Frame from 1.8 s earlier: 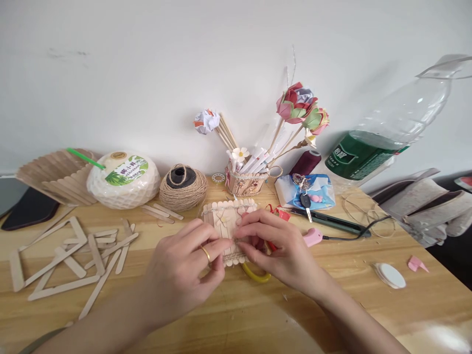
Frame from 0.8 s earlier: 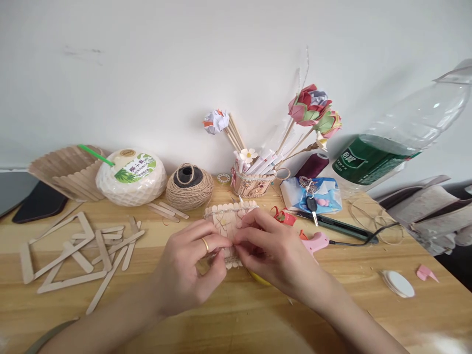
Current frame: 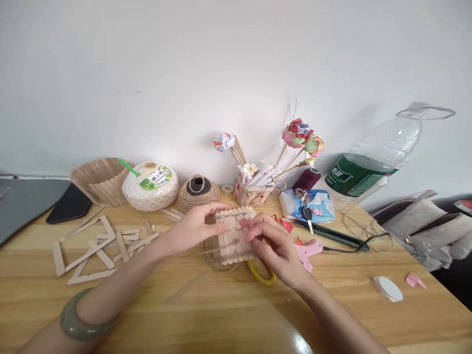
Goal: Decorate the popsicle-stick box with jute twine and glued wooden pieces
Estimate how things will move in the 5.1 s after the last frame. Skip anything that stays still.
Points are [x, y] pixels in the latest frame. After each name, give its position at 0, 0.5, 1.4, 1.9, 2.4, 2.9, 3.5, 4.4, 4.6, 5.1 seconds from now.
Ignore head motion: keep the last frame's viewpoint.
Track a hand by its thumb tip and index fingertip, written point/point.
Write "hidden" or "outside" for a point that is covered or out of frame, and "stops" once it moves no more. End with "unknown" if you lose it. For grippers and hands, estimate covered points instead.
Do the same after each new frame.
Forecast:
popsicle-stick box with flower decoration: [234, 237] [228, 252] [228, 249] [231, 251] [228, 252] [227, 256] [226, 247] [225, 255] stops
short piece of jute twine: [232, 242] [232, 269] [230, 267] [234, 255] [229, 247] [216, 255] [224, 238] [230, 233] [228, 232] [229, 252]
left hand: [229, 221]/[232, 207] [234, 228]/[237, 222] [211, 263]/[221, 266] [226, 236]/[231, 240] [220, 239]/[224, 243] [191, 267]/[197, 259] [230, 201]/[234, 200] [232, 227]/[245, 218] [223, 250]/[240, 223] [214, 270]/[229, 249]
right hand: [254, 237]/[247, 246] [246, 274]/[236, 267] [243, 275]/[236, 264] [247, 269]/[239, 263] [240, 249]/[230, 245] [239, 246]/[226, 233] [243, 236]/[235, 227] [245, 225]/[242, 202] [243, 221]/[235, 223] [260, 227]/[254, 232]

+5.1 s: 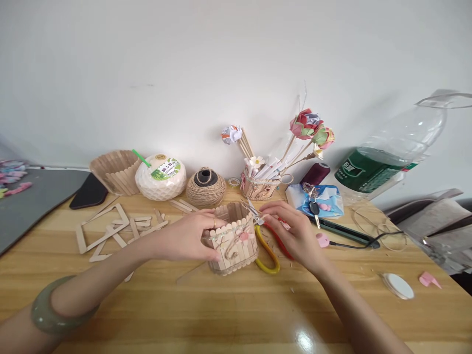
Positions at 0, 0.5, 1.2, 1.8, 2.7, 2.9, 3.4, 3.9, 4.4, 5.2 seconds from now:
popsicle-stick box with flower decoration: [231, 240] [226, 234] [225, 229] [227, 227] stops
left hand: [220, 255]/[235, 236] [217, 247]/[227, 205] [217, 235]/[230, 219] [220, 247]/[222, 228] [224, 236]/[220, 231] [224, 235]/[220, 231] [226, 238]/[228, 234] [223, 239]/[230, 238] stops
right hand: [266, 217]/[260, 222] [254, 232]/[242, 229] [247, 231]/[245, 235] [241, 242]/[234, 238] [239, 245]/[232, 240] [240, 245]/[232, 240] [238, 246]/[230, 244] [237, 245]/[230, 245] [238, 246]/[231, 248] [237, 250]/[232, 249]

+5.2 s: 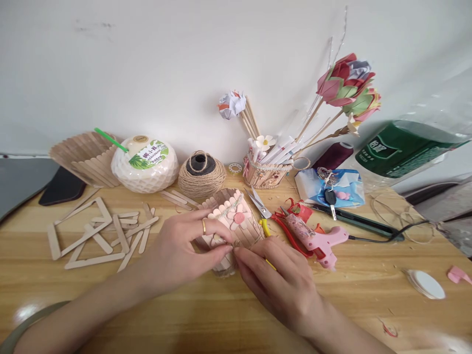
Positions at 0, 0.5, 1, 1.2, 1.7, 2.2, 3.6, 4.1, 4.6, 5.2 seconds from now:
popsicle-stick box with flower decoration: [231, 229] [229, 228] [226, 228] [225, 227] [225, 228] [225, 234] [219, 208] [225, 205] [226, 203] [231, 210]
short piece of jute twine: [235, 244] [234, 242] [233, 241] [232, 240] [228, 239] [223, 242] [225, 223] [230, 221] [232, 218] [239, 227]
left hand: [227, 242]/[230, 246] [221, 236]/[235, 235] [219, 230]/[221, 214] [217, 229]/[219, 211] [216, 228]/[222, 211] [210, 217]/[217, 206] [192, 208]/[198, 200] [194, 212]/[201, 204] [191, 210]/[197, 202] [199, 224]/[218, 232]
right hand: [243, 260]/[236, 258] [243, 260]/[235, 254] [255, 251]/[243, 243] [260, 250]/[247, 243] [241, 253]/[232, 244] [266, 235]/[255, 218] [238, 237]/[245, 263] [239, 238]/[230, 277] [236, 244]/[228, 290] [243, 252]/[237, 296]

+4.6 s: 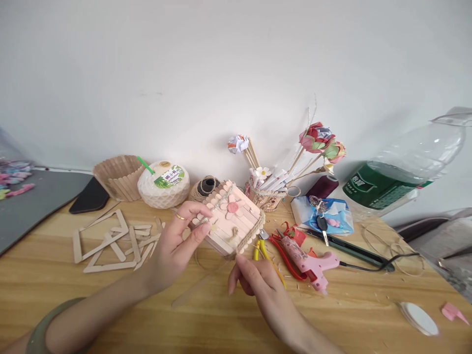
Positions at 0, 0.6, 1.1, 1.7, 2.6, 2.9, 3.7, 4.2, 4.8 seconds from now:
popsicle-stick box with flower decoration: [231, 219] [235, 225] [240, 225] [232, 222] [230, 226] [227, 230] [226, 232] [223, 236] [224, 237]
short piece of jute twine: [234, 234] [240, 241] [244, 245] [239, 237] [235, 238] [231, 242] [224, 244] stops
left hand: [205, 222]/[210, 216] [211, 233]/[224, 240] [213, 245]/[242, 252] [210, 235]/[231, 240] [216, 231]/[222, 225] [222, 238]/[211, 233] [216, 230]/[212, 230] [214, 224]/[222, 220] [214, 240]/[223, 212]
right hand: [237, 252]/[227, 297] [242, 258]/[235, 301] [243, 249]/[249, 301] [256, 252]/[254, 262] [243, 266]/[235, 244] [237, 272]/[229, 253] [232, 272]/[222, 253] [228, 278]/[219, 256] [233, 274]/[223, 254]

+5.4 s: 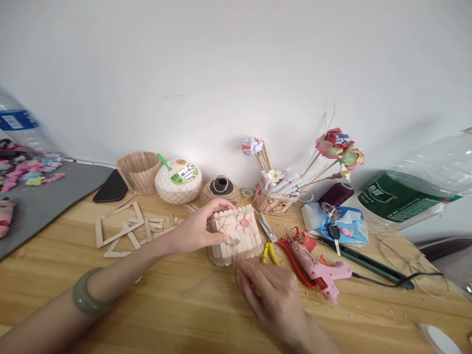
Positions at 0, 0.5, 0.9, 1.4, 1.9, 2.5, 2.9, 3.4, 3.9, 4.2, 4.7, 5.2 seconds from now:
popsicle-stick box with flower decoration: [235, 235] [236, 236] [237, 239] [237, 239] [238, 243] [237, 243] [235, 242] [236, 241] [233, 237] [232, 234] [226, 231] [230, 237]
short piece of jute twine: [235, 247] [239, 244] [240, 247] [246, 247] [254, 251] [284, 247] [239, 261] [239, 253] [238, 247] [241, 245] [245, 240] [250, 236]
left hand: [228, 237]/[235, 210] [230, 241]/[237, 212] [231, 254]/[240, 216] [232, 249]/[235, 215] [233, 254]/[237, 219] [228, 253]/[234, 219] [233, 253]/[237, 219] [234, 253]/[237, 220] [231, 247]/[238, 218] [231, 245]/[237, 216] [230, 239]/[233, 211] [226, 243]/[231, 215]
right hand: [243, 274]/[236, 264] [247, 261]/[244, 248] [249, 253]/[251, 248] [265, 243]/[265, 251] [277, 234]/[279, 247] [295, 228]/[299, 233] [243, 264]/[240, 256] [246, 255]/[240, 254] [243, 251]/[238, 252] [245, 253]/[236, 247] [238, 242]/[235, 245] [259, 235]/[255, 237]

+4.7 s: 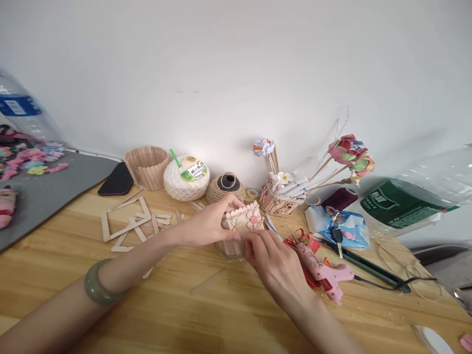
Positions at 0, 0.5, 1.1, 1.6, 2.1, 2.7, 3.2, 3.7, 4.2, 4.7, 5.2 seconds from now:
popsicle-stick box with flower decoration: [240, 230] [243, 236] [243, 239] [241, 239] [244, 239] [247, 244] [253, 251] [259, 250] [258, 252] [258, 251] [255, 255]
short piece of jute twine: [257, 240] [262, 236] [245, 244] [246, 237] [257, 243] [271, 251] hidden hidden hidden hidden hidden
left hand: [245, 238]/[246, 211] [240, 242]/[243, 214] [241, 245]/[247, 216] [241, 246]/[247, 217] [245, 247]/[248, 218] [242, 248]/[248, 220] [246, 241]/[256, 211] [252, 256]/[251, 213] [255, 258]/[247, 214] [256, 255]/[248, 216] [248, 260]/[246, 217]
right hand: [250, 242]/[246, 245] [271, 235]/[268, 237] [254, 250]/[244, 246] [253, 245]/[247, 241] [253, 249]/[249, 251] [280, 235]/[278, 230] [283, 225]/[271, 239] [301, 229]/[284, 243] [296, 230]/[281, 241] [294, 229]/[280, 241] [292, 231]/[278, 243]

